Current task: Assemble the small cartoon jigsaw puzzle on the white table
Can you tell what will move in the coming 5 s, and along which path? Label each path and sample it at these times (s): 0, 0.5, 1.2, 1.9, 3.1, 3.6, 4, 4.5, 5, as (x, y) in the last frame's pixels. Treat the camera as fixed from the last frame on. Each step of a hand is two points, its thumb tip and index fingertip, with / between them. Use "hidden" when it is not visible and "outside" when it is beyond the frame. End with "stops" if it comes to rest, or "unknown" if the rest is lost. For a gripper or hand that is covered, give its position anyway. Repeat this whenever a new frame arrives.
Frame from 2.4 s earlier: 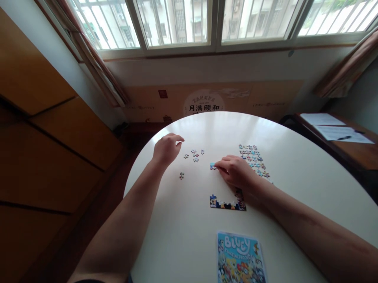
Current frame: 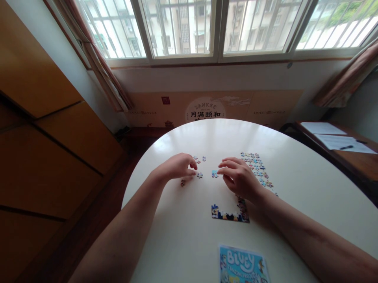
light blue jigsaw piece: (200, 175) (205, 178) (207, 183) (208, 183) (214, 179) stops
left hand: (194, 174)/(197, 172) (201, 180)/(204, 181) (202, 184)/(204, 183) (205, 185)/(205, 186) (204, 175)/(215, 177) (204, 175)/(216, 177) (203, 174)/(215, 177) (202, 174)/(215, 176) (202, 168)/(209, 173)
right hand: (225, 173)/(217, 176) (226, 174)/(217, 176) (226, 176)/(217, 178) (210, 186)/(211, 186) (218, 181)/(216, 179) (218, 179)/(215, 182) (217, 180)/(214, 180) (223, 178)/(214, 179) (222, 177)/(216, 178)

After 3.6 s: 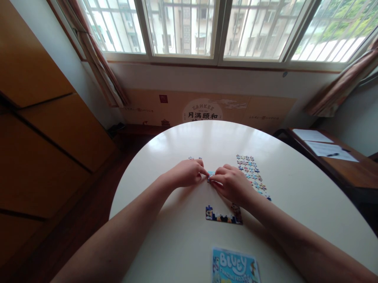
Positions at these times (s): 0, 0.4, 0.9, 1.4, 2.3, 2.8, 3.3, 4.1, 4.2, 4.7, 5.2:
pale multicolored jigsaw piece: (179, 184) (179, 184) (179, 184) (179, 184) (179, 184) (178, 184) (177, 186) (175, 188) (174, 188) (203, 170) (218, 171)
left hand: (199, 176)/(211, 179) (198, 176)/(211, 179) (198, 176)/(210, 178) (198, 169)/(205, 174) (180, 158)/(184, 159) (178, 181)/(171, 179) (174, 187)/(177, 187) (174, 189)/(181, 184) (174, 189)/(182, 183) (206, 169)/(201, 166) (218, 171)/(219, 166)
right hand: (213, 181)/(210, 184) (213, 181)/(209, 182) (218, 180)/(210, 181) (218, 179)/(212, 180) (224, 172)/(216, 174) (223, 173)/(218, 178) (222, 174)/(217, 179) (220, 175)/(215, 180) (220, 176)/(215, 181) (223, 171)/(215, 176) (218, 179)/(221, 180)

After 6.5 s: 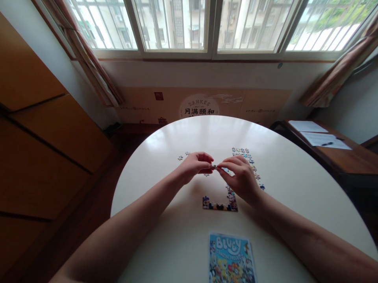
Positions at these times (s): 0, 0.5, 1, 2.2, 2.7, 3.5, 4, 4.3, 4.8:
pale multicolored jigsaw piece: (214, 167) (209, 174) (206, 177) stops
dark patterned jigsaw piece: (180, 158) (180, 158) (180, 158) (180, 158) (180, 158) (180, 158) (181, 160) (182, 162) (208, 173)
left hand: (214, 167)/(213, 162) (203, 167)/(207, 167) (204, 171)/(207, 171) (207, 174)/(208, 171) (206, 174)/(207, 171) (174, 151)/(175, 152) (179, 162)/(181, 160) (180, 165)/(182, 161) (208, 175)/(209, 171)
right hand: (219, 168)/(217, 168) (212, 175)/(211, 177) (210, 177)/(210, 179) (214, 178)/(210, 180) (213, 179)/(209, 181) (220, 172)/(212, 173) (221, 173)/(214, 176) (221, 173)/(214, 176) (213, 177)/(210, 176)

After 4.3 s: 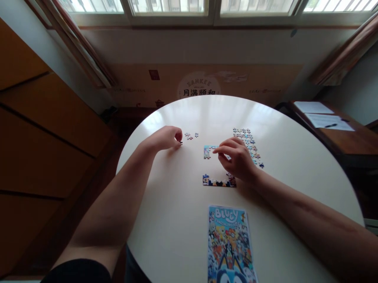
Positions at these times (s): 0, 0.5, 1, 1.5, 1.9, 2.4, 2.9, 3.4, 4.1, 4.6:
dark patterned jigsaw piece: (180, 142) (206, 152) (207, 156) (204, 159) stops
left hand: (178, 145)/(180, 142) (207, 153)/(208, 150) (202, 152)/(202, 150) (204, 154)/(197, 153) (204, 154)/(197, 153) (204, 154)/(197, 154) (206, 153)/(195, 154) (206, 157)/(194, 154) (182, 129)/(184, 129) (181, 132)/(188, 132)
right hand: (220, 151)/(213, 154) (211, 155)/(209, 155) (211, 157)/(209, 160) (207, 160)/(205, 162) (207, 161)/(205, 164) (208, 161)/(205, 164) (221, 146)/(214, 146) (215, 155)/(210, 156) (223, 154)/(223, 161) (236, 166)/(235, 171)

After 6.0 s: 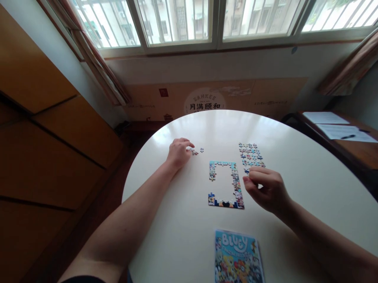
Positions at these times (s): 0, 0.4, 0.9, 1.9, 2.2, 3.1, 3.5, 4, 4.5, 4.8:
red-orange patterned jigsaw piece: (196, 153) (195, 155) (193, 171) (212, 181) stops
blue and white jigsaw piece: (202, 150) (202, 150) (202, 150) (202, 150) (202, 150) (202, 150) (202, 150) (202, 150) (201, 153) (199, 168)
left hand: (187, 150)/(194, 148) (194, 156)/(196, 156) (192, 174)/(193, 174) (210, 180)/(214, 181) (210, 178)/(214, 180) (210, 178)/(213, 177) (211, 179)/(213, 177) (193, 147)/(195, 145) (201, 157)/(201, 156) (198, 169)/(199, 168)
right hand: (245, 178)/(263, 193) (244, 179)/(260, 193) (239, 181)/(253, 194) (222, 186)/(214, 185) (222, 186)/(213, 183) (219, 187)/(215, 186) (219, 187)/(215, 187) (232, 177)/(223, 174) (238, 176)/(228, 174) (233, 184)/(223, 184)

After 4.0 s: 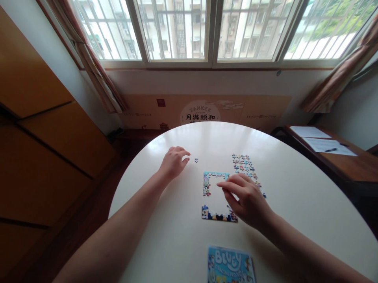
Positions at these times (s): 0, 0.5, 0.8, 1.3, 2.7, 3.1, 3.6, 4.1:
blue and white jigsaw piece: (196, 160) (196, 165) (194, 180) (224, 183) (219, 193) (218, 195) (213, 200) (207, 205)
left hand: (188, 158)/(190, 156) (196, 168)/(197, 167) (193, 180)/(194, 179) (222, 181)/(222, 178) (206, 179)/(200, 179) (194, 204)/(188, 201) (196, 209)/(185, 204) (203, 209)/(184, 207)
right hand: (226, 189)/(217, 186) (232, 188)/(222, 186) (227, 196)/(217, 197) (225, 190)/(225, 192) (226, 192)/(224, 194) (225, 194)/(223, 196) (221, 199)/(218, 202) (212, 203)/(211, 206)

